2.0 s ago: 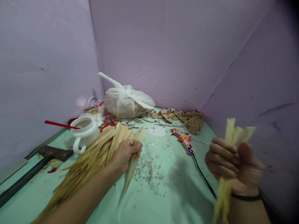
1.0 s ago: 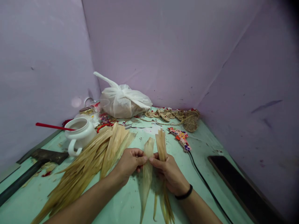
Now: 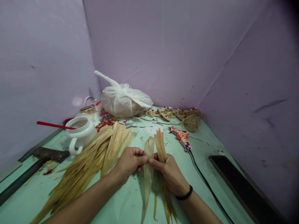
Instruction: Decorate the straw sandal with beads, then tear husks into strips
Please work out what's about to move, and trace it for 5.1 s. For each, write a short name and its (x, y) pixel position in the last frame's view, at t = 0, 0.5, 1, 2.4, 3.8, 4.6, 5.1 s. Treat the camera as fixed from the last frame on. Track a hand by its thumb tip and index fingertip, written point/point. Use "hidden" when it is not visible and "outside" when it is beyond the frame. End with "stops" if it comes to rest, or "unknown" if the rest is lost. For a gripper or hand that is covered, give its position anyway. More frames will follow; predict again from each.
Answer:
bundle of torn husk strips: (163, 168) (162, 169) (160, 169) (163, 168) (166, 167) (160, 169) (167, 163)
pale tapered corn husk: (148, 169) (148, 170) (147, 171) (150, 170) (146, 167) (140, 173) (140, 162)
left hand: (152, 157)/(146, 162) (152, 161)/(147, 164) (151, 161)/(148, 164) (152, 159)/(150, 160) (147, 153)/(146, 152) (152, 163)/(149, 158) (146, 152)/(143, 150)
right hand: (147, 159)/(154, 165) (147, 162)/(153, 165) (146, 161)/(149, 164) (160, 162)/(153, 159) (154, 150)/(158, 159) (146, 162)/(151, 169) (160, 146)/(157, 152)

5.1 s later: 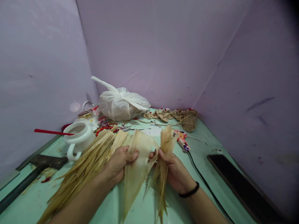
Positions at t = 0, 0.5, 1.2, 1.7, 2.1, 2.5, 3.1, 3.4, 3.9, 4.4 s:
bundle of torn husk strips: (164, 165) (186, 161) (161, 170) (156, 171) (167, 165) (204, 159) (160, 171) (156, 171) (166, 165) (180, 161)
pale tapered corn husk: (138, 165) (133, 167) (141, 175) (139, 175) (139, 163) (132, 163) (143, 175) (141, 175) (140, 153) (136, 168)
left hand: (143, 154)/(141, 153) (142, 155)/(137, 156) (152, 164)/(151, 162) (150, 161)/(151, 162) (144, 155)/(141, 155) (142, 153)/(137, 153) (151, 165)/(149, 166) (152, 166)/(150, 168) (144, 158)/(144, 157) (144, 158)/(141, 158)
right hand: (157, 148)/(154, 154) (183, 141)/(181, 148) (145, 162)/(152, 166) (146, 162)/(151, 168) (162, 147)/(159, 150) (199, 141)/(198, 146) (146, 161)/(149, 163) (145, 162)/(152, 171) (159, 149)/(159, 155) (169, 150)/(176, 155)

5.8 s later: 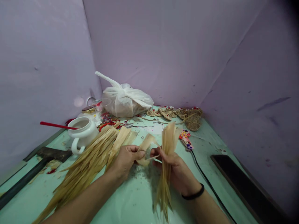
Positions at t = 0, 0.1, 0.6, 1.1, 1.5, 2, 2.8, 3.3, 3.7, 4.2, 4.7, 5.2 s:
bundle of torn husk strips: (167, 164) (173, 162) (181, 161) (164, 166) (164, 166) (162, 167) (186, 159) (163, 166) (174, 159) (167, 165) (163, 167) (167, 166)
pale tapered corn husk: (145, 151) (146, 147) (140, 167) (147, 168) (147, 170) (144, 172) (135, 149) (147, 169) (137, 151) (151, 168) (146, 170) (155, 168)
left hand: (148, 153)/(145, 155) (146, 150)/(143, 152) (151, 156)/(146, 157) (151, 157)/(145, 161) (152, 159)/(144, 164) (147, 163)/(142, 167) (140, 143)/(134, 146) (157, 161)/(149, 169) (137, 155)/(138, 155) (157, 160)/(151, 163) (151, 153)/(148, 158) (134, 155)/(135, 146)
right hand: (158, 149)/(154, 152) (168, 145)/(164, 149) (169, 150)/(173, 152) (149, 158)/(153, 161) (148, 159)/(151, 159) (149, 162)/(152, 165) (179, 143)/(180, 144) (153, 154)/(154, 161) (166, 144)/(167, 143) (155, 151)/(158, 153) (149, 156)/(152, 158) (153, 152)/(153, 160)

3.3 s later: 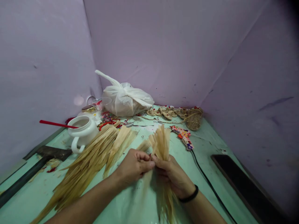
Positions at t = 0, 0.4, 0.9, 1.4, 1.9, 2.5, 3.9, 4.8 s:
bundle of torn husk strips: (163, 166) (174, 159) (168, 165) (163, 166) (168, 165) (165, 164) (162, 162) (176, 161)
pale tapered corn husk: (147, 168) (137, 151) (151, 168) (146, 170) (155, 168) (155, 167) (150, 163) (164, 157)
pile of dried corn husks: (89, 162) (89, 162) (89, 162) (89, 162) (89, 162) (111, 161) (108, 158) (108, 158)
red and yellow handled scissors: hidden hidden hidden hidden (105, 125) (105, 125) (122, 125) (121, 137)
left hand: (157, 161)/(149, 168) (138, 154)/(138, 154) (157, 159)/(152, 162) (151, 153)/(149, 157) (134, 154)/(135, 146) (101, 179)/(113, 162) (118, 131)/(117, 127) (136, 134)/(132, 135)
right hand: (153, 153)/(155, 160) (167, 144)/(167, 143) (155, 151)/(158, 153) (150, 156)/(152, 157) (153, 151)/(153, 160) (153, 152)/(155, 162) (149, 155)/(150, 164) (163, 147)/(163, 150)

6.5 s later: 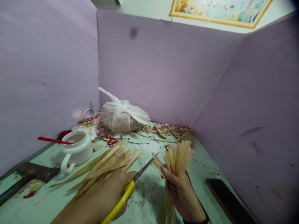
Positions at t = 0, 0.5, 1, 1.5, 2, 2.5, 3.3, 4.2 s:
bundle of torn husk strips: (176, 179) (175, 179) (171, 182) (168, 183) (164, 186) (163, 185) (160, 187) (158, 190)
pale tapered corn husk: (164, 174) (163, 175) (159, 179) (158, 181) (149, 188) (149, 187) (142, 191) (142, 193)
red and yellow handled scissors: hidden (108, 153) (114, 146) (117, 136) (117, 140) stops
right hand: (162, 167)/(164, 164) (162, 167)/(163, 167) (157, 171)/(157, 172) (156, 172)/(156, 175) (151, 173)/(150, 180) (152, 172)/(153, 177) (148, 177)/(151, 180) (147, 185)/(147, 182)

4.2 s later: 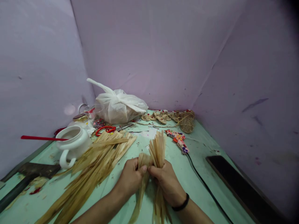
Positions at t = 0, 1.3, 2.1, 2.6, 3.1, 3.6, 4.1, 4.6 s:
bundle of torn husk strips: (159, 172) (162, 172) (158, 171) (193, 159) (160, 173) (164, 167) (166, 168) (164, 170)
pale tapered corn husk: (143, 177) (143, 175) (146, 171) (139, 163) (146, 177) hidden hidden hidden
narrow corn husk strip: (112, 141) (112, 141) (112, 141) (112, 141) (112, 141) (114, 137) (117, 133) (139, 145)
left hand: (152, 167)/(153, 167) (148, 161)/(145, 164) (149, 162)/(144, 167) (144, 156)/(138, 163) (149, 169)/(147, 172) (128, 148)/(129, 151) (111, 138)/(113, 139) (129, 152)/(133, 149)
right hand: (148, 170)/(148, 167) (146, 162)/(148, 162) (147, 162)/(147, 167) (184, 143)/(185, 145) (144, 166)/(148, 168) (156, 154)/(156, 156) (155, 155)/(163, 161) (153, 157)/(152, 153)

